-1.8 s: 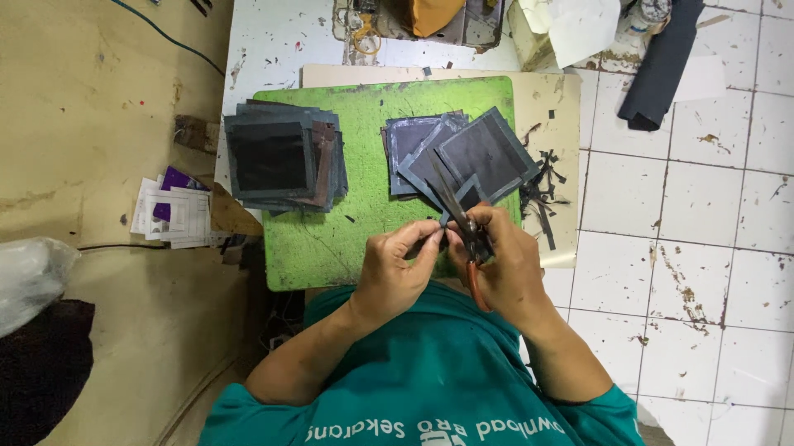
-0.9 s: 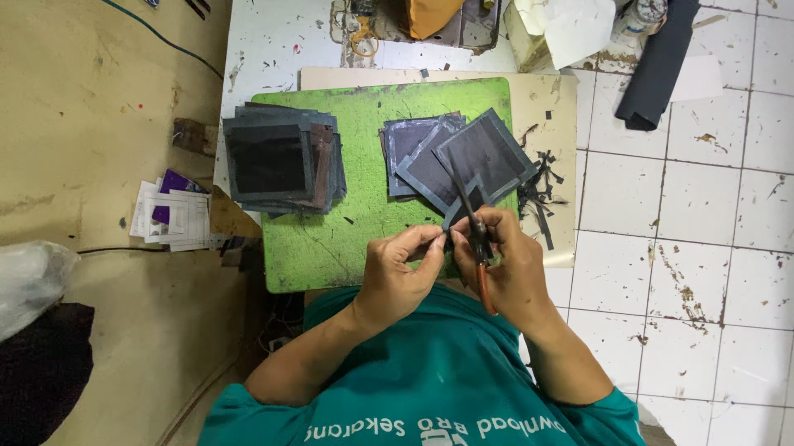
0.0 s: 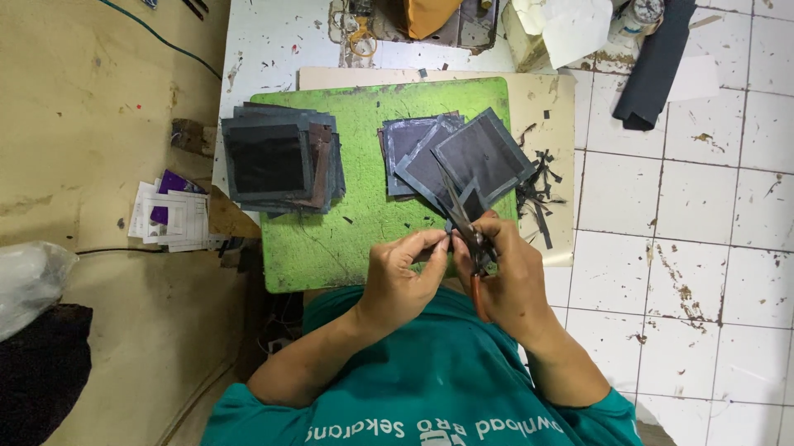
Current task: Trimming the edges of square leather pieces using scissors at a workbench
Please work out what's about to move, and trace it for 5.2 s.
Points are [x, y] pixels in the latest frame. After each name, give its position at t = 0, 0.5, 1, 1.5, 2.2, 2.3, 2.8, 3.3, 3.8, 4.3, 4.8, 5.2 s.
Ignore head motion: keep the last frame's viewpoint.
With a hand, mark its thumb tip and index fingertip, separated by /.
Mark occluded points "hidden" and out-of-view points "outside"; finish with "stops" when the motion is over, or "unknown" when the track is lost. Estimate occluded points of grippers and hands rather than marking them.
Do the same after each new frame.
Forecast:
large scissors with red-brown handles: [469, 238] [491, 242] [480, 238] [496, 239] [488, 236] [487, 235] [472, 307] [476, 305] [474, 304] [478, 298] [576, 238] [565, 220]
dark square leather piece: [459, 221] [466, 222] [463, 221] [470, 214] [462, 221] [461, 221] [480, 229] [491, 233] [496, 230] [494, 231] [480, 239] [488, 238]
left hand: [444, 242]/[449, 237] [443, 245]/[450, 240] [445, 243]/[450, 236] [441, 241]/[448, 237] [440, 240]/[450, 240] [439, 236]/[451, 236] [432, 238]/[440, 235] [440, 240]/[453, 233] [441, 242]/[452, 232] [441, 242]/[454, 233] [432, 226]/[439, 226] [427, 216]/[444, 215]
right hand: [454, 240]/[468, 235] [458, 240]/[473, 231] [460, 238]/[473, 230] [462, 234]/[478, 227] [459, 233]/[471, 223] [457, 233]/[470, 221] [508, 307]/[459, 332] [512, 300]/[459, 326] [507, 302]/[456, 326] [506, 302]/[460, 321] [569, 239]/[541, 238] [521, 226]/[543, 216]

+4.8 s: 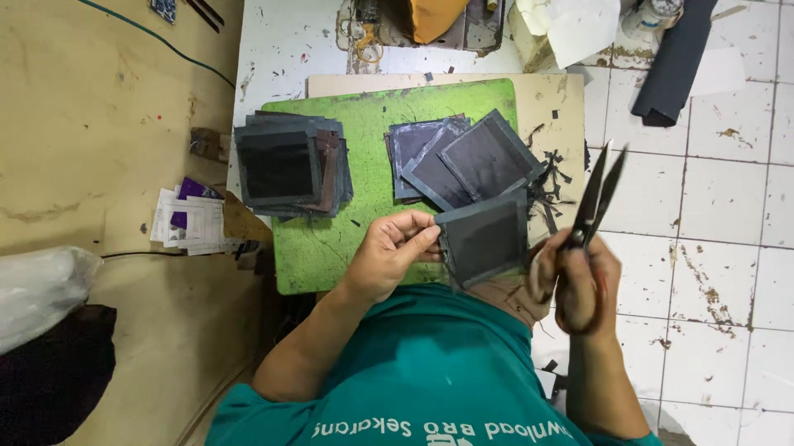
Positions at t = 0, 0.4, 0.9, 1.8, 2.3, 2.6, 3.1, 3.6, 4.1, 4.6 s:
large scissors with red-brown handles: [579, 238] [569, 220] [592, 227] [494, 255] [488, 292] [484, 295] [474, 297] stops
dark square leather piece: [484, 240] [491, 239] [506, 245] [475, 256] [483, 242] [487, 242] [498, 248] [499, 247] [506, 252] [500, 249]
left hand: [435, 227]/[443, 227] [430, 218]/[447, 216] [435, 227]/[452, 212] [448, 241]/[466, 225] [442, 229]/[447, 218] [443, 227]/[447, 218] [446, 226]/[449, 225] [446, 228]/[452, 221] [454, 235]/[461, 233] [448, 232]/[457, 225]
right hand: [572, 240]/[545, 239] [525, 227]/[547, 216] [541, 238]/[568, 225] [484, 272]/[489, 242] [513, 296]/[468, 311] [517, 291]/[467, 317] [503, 305]/[457, 318] [497, 306]/[454, 315] [521, 305]/[466, 330] [509, 307]/[457, 321]

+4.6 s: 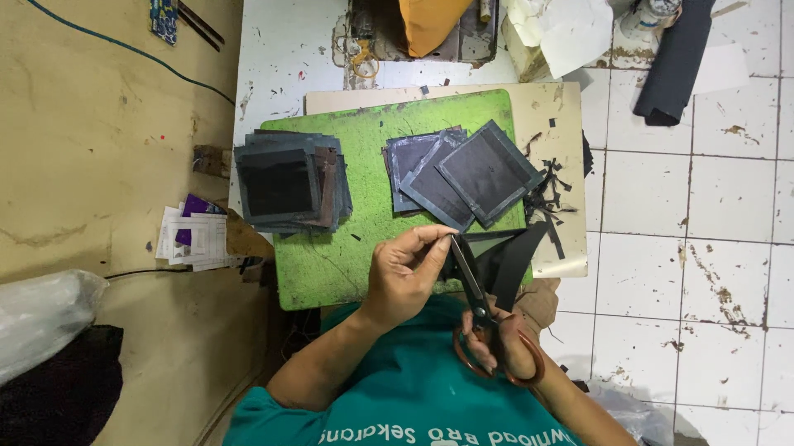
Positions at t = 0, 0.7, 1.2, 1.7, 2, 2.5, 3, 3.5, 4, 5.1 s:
large scissors with red-brown handles: [480, 311] [478, 316] [480, 317] [494, 321] [509, 323] [532, 336] [517, 288] [521, 261] [527, 261] [510, 348]
dark square leather piece: [501, 260] [498, 259] [495, 257] [491, 253] [492, 256] [476, 270] [479, 298] [469, 291] [462, 284] [459, 314]
left hand: [449, 244]/[458, 237] [445, 245]/[455, 235] [447, 244]/[458, 232] [445, 242]/[456, 235] [450, 248]/[464, 239] [445, 243]/[451, 239] [453, 278]/[464, 273] [455, 268]/[467, 270] [470, 286]/[472, 270] [455, 295]/[460, 292]
right hand: [514, 317]/[462, 331] [502, 323]/[457, 335] [491, 326]/[458, 336] [526, 323]/[476, 344] [529, 326]/[492, 346] [543, 358]/[514, 357] [476, 299]/[493, 282] [471, 273]/[480, 256] [479, 265]/[500, 253] [482, 336]/[478, 321]

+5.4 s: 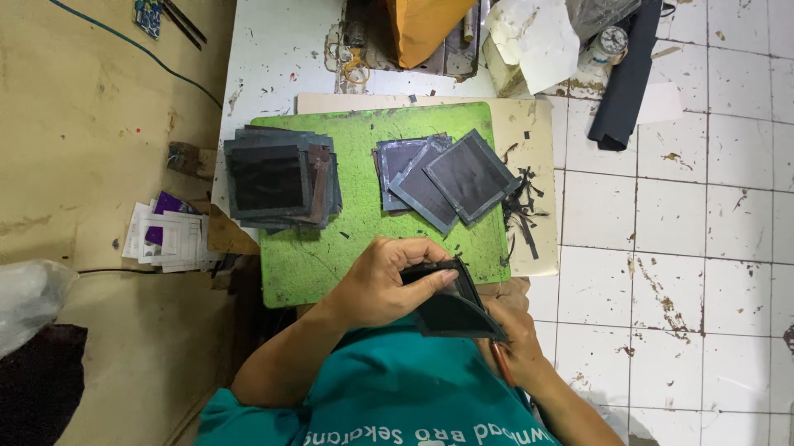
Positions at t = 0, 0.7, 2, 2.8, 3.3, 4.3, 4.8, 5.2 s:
large scissors with red-brown handles: [494, 341] [526, 285] [513, 266] [542, 239] [544, 234] [621, 210] [569, 219] [528, 225]
dark square leather piece: [454, 304] [454, 286] [448, 273] [466, 268] [466, 262] [526, 222] [385, 158] [290, 180]
left hand: [455, 277]/[456, 276] [448, 260]/[458, 256] [436, 243]/[439, 243] [432, 243]/[437, 245] [425, 240]/[430, 252] [529, 209]/[530, 196] [362, 167]/[355, 163] [289, 211]/[276, 175]
right hand: [469, 324]/[462, 315] [473, 299]/[494, 277] [465, 283]/[485, 259] [502, 249]/[520, 231] [502, 241]/[523, 222] [570, 214]/[599, 199] [510, 227]/[541, 204] [492, 235]/[503, 221]

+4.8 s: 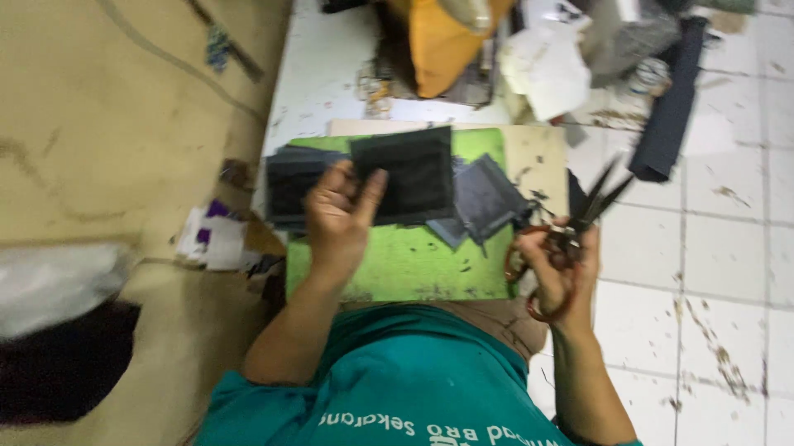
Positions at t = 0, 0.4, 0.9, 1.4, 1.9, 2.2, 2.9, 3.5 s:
large scissors with red-brown handles: [571, 235] [532, 240] [554, 253] [558, 272] [523, 239] [545, 216] [525, 214] [462, 250]
dark square leather piece: [403, 175] [319, 190] stops
dark square leather piece: [486, 198] [486, 198] [486, 198] [489, 190] [494, 190] [456, 187] [454, 233] [452, 224]
left hand: [378, 179]/[373, 176] [311, 213]/[303, 181] [422, 228]/[427, 201] [476, 219]/[451, 176] [479, 199]/[461, 187] [440, 196]/[439, 189] [408, 226]/[412, 215] [427, 239]/[432, 228]
right hand: [513, 241]/[545, 220] [497, 248]/[509, 236] [522, 255]/[529, 249] [520, 281]/[539, 272] [506, 245]/[522, 234] [531, 223]/[545, 212] [488, 223]/[508, 214] [424, 236]/[452, 227]

